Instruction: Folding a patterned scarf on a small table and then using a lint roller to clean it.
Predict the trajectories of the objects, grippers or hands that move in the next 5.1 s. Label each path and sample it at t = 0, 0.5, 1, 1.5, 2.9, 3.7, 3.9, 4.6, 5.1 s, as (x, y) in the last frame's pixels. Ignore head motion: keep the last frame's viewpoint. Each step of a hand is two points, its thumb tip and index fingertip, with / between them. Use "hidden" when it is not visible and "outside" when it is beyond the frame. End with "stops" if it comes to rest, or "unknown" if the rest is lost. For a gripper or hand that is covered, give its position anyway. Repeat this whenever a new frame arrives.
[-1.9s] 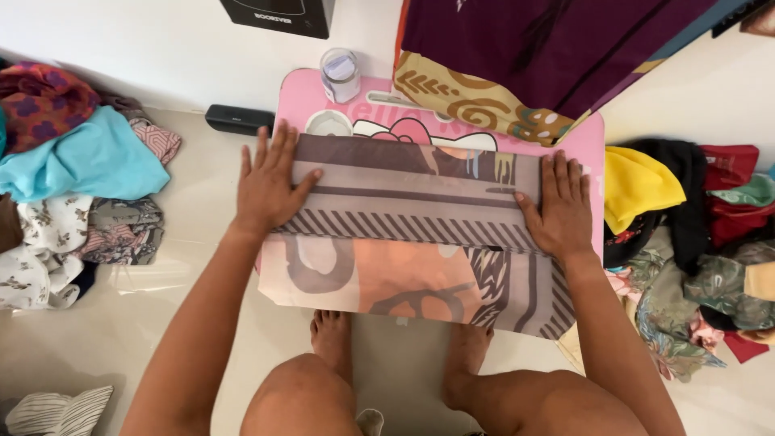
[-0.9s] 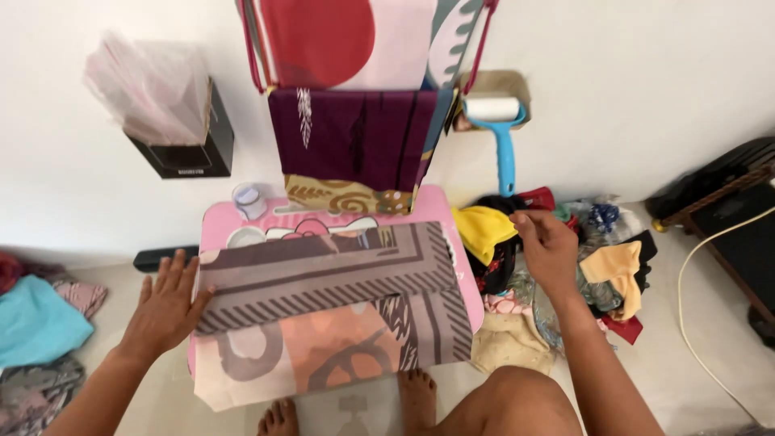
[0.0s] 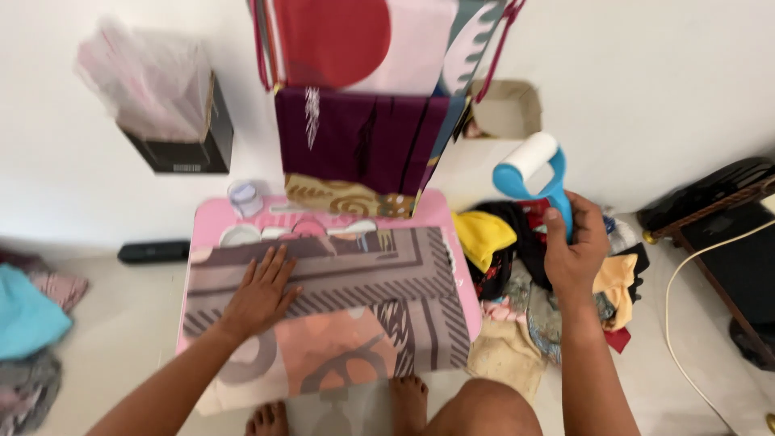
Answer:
blue lint roller: (538, 179) (357, 242) (418, 245) (246, 259) (256, 266) (299, 286) (221, 302) (448, 281) (328, 254)
left hand: (300, 289)/(294, 262) (325, 298)/(308, 247) (289, 286)/(270, 247) (208, 268)/(184, 251) (197, 314)/(190, 309) (193, 337)/(194, 330) (187, 342)/(191, 339) (199, 339)/(162, 340) (385, 288)/(364, 255)
right hand: (558, 209)/(567, 195) (378, 244)/(371, 233) (442, 247)/(433, 236) (273, 259)/(264, 247) (285, 267)/(276, 254) (327, 284)/(316, 274) (254, 305)/(249, 295) (474, 287)/(467, 276) (353, 254)/(350, 246)

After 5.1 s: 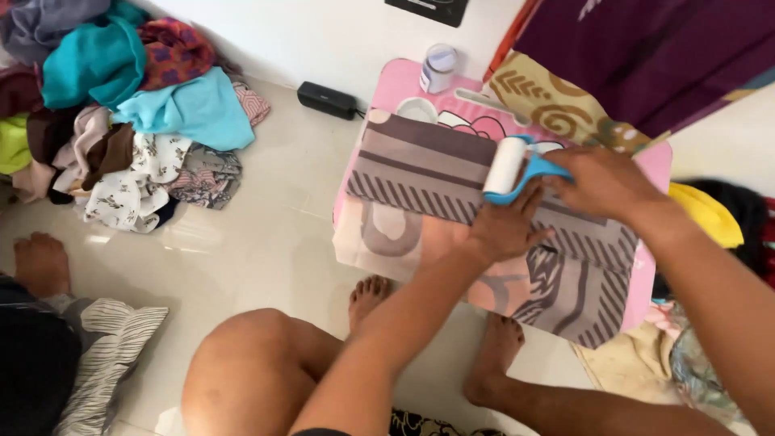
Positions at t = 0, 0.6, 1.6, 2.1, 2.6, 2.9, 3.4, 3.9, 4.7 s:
blue lint roller: (518, 168) (382, 136) (449, 151) (420, 137) (595, 190) (649, 214) (558, 218) (601, 201) (634, 211)
left hand: (552, 230)/(541, 184) (553, 235)/(543, 195) (556, 239)/(542, 192) (549, 230)/(536, 190) (520, 207)/(526, 185) (508, 201)/(505, 162) (488, 191)/(481, 160) stops
right hand: (548, 180)/(544, 169) (406, 144)/(405, 136) (475, 162)/(470, 149) (444, 147)/(440, 136) (633, 206)/(620, 182) (687, 233)/(681, 216) (584, 232)/(573, 216) (627, 215)/(623, 197) (660, 230)/(653, 211)

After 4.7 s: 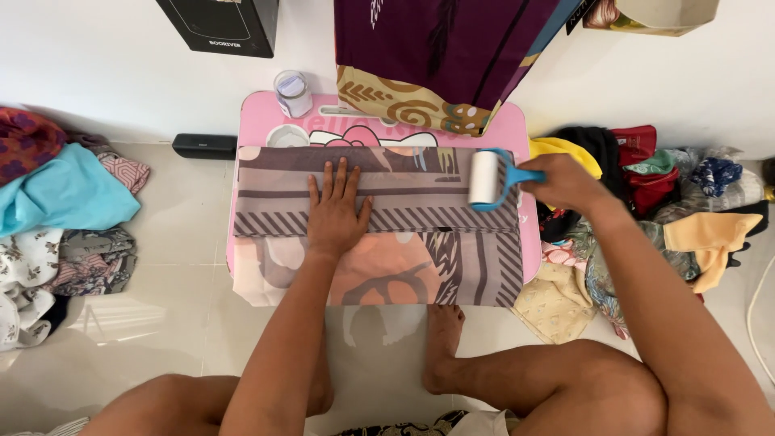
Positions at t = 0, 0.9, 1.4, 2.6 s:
blue lint roller: (496, 178) (464, 171) (489, 167) (521, 224)
left hand: (371, 198)/(357, 168) (372, 197)/(356, 168) (370, 198)/(356, 169) (357, 215)/(353, 174)
right hand: (520, 188)/(511, 173) (490, 179)/(480, 164) (512, 173)/(504, 158) (543, 244)/(537, 224)

